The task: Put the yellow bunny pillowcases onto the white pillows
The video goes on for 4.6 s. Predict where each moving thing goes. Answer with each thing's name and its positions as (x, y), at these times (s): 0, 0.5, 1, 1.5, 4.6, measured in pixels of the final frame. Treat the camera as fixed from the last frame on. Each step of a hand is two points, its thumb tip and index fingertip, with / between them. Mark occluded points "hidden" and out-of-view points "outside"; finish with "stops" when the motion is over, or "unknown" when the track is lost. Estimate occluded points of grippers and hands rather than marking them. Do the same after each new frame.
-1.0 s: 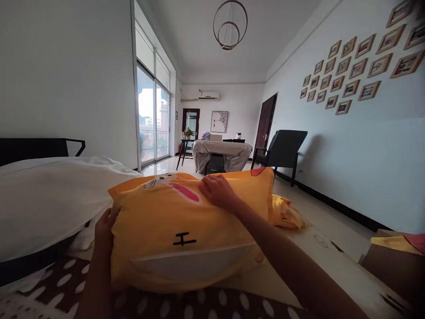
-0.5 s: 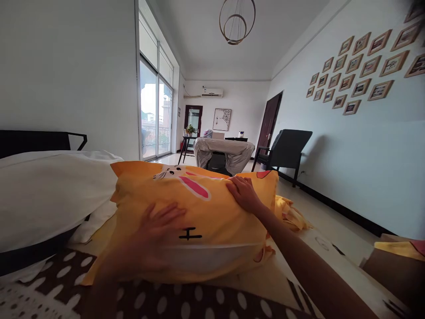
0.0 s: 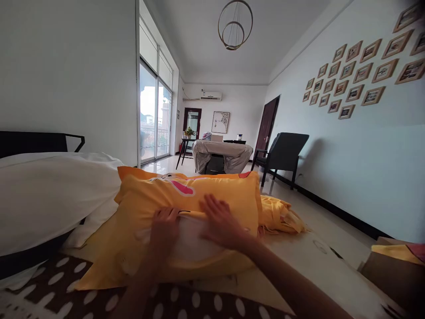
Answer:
pillow in yellow bunny pillowcase: (185, 225) (182, 228) (192, 225) (199, 224) (204, 249)
left hand: (175, 215)/(181, 214) (180, 235)/(187, 232) (174, 221)/(178, 222) (174, 217)/(173, 220) (138, 183)/(127, 182)
right hand: (202, 225)/(202, 201) (202, 218)/(195, 207) (239, 222)/(234, 224) (227, 233)/(222, 236) unknown

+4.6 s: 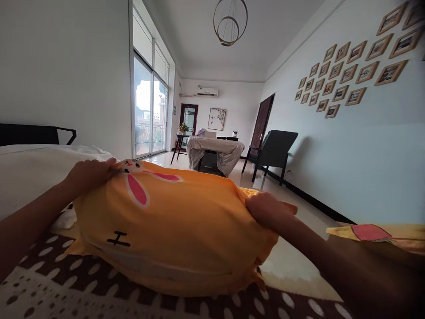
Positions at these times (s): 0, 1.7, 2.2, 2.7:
pillow in yellow bunny pillowcase: (176, 227) (200, 219) (204, 224) (198, 219)
left hand: (118, 169)/(110, 169) (153, 194)/(149, 194) (159, 210)/(156, 204) (138, 188)/(136, 188)

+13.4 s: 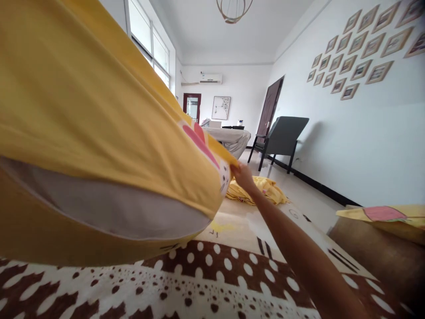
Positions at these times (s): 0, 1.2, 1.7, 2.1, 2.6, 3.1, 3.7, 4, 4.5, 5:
pillow in yellow bunny pillowcase: (106, 155) (228, 144) (223, 175) (200, 216) (199, 216) (198, 216) (202, 201) (202, 201) (204, 205) (205, 205)
right hand: (231, 164)/(230, 168) (386, 103)/(361, 116) (367, 122)/(364, 144) (265, 174)/(265, 173) (234, 193)/(234, 189) (244, 194)/(240, 191) (250, 195)/(247, 193) (244, 193)/(240, 195) (232, 211)/(235, 205) (239, 232)/(234, 216)

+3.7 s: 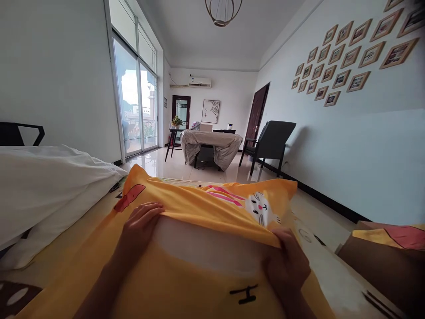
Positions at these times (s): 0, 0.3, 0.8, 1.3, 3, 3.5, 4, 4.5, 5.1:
pillow in yellow bunny pillowcase: (196, 253) (196, 253) (200, 253) (201, 255) (164, 236) (161, 236) (157, 238) (194, 246) (201, 245)
left hand: (157, 215)/(164, 211) (143, 221)/(150, 226) (154, 259)/(160, 240) (150, 267)/(148, 267) (169, 257)/(180, 258) (169, 268)/(176, 273) (177, 296)/(160, 303) (165, 243)/(164, 254) (180, 241)/(188, 239)
right hand: (270, 238)/(265, 235) (259, 233)/(253, 236) (244, 263)/(246, 250) (258, 305)/(248, 273) (237, 233)/(230, 236) (237, 229)/(230, 229) (242, 239)/(234, 242) (242, 243)/(235, 250) (244, 244)/(237, 251)

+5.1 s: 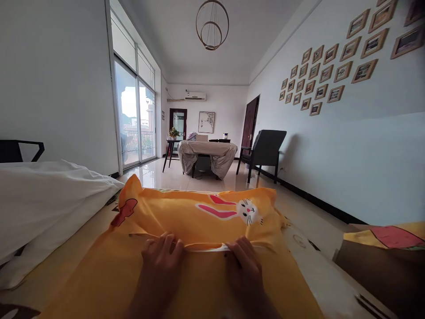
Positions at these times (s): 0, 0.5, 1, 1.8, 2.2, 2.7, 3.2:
pillow in yellow bunny pillowcase: (193, 252) (195, 251) (185, 243) (187, 244) (189, 243) (186, 237) (192, 233)
left hand: (174, 249)/(182, 247) (168, 256)/(177, 249) (182, 261)/(189, 256) (184, 268)/(187, 272) (174, 258)/(183, 254) (169, 250)/(178, 252) (132, 233)/(136, 216)
right hand: (232, 248)/(225, 255) (227, 262)/(220, 264) (223, 262)/(215, 256) (217, 272)/(216, 270) (216, 263)/(212, 262) (253, 241)/(242, 242) (246, 234)/(240, 234)

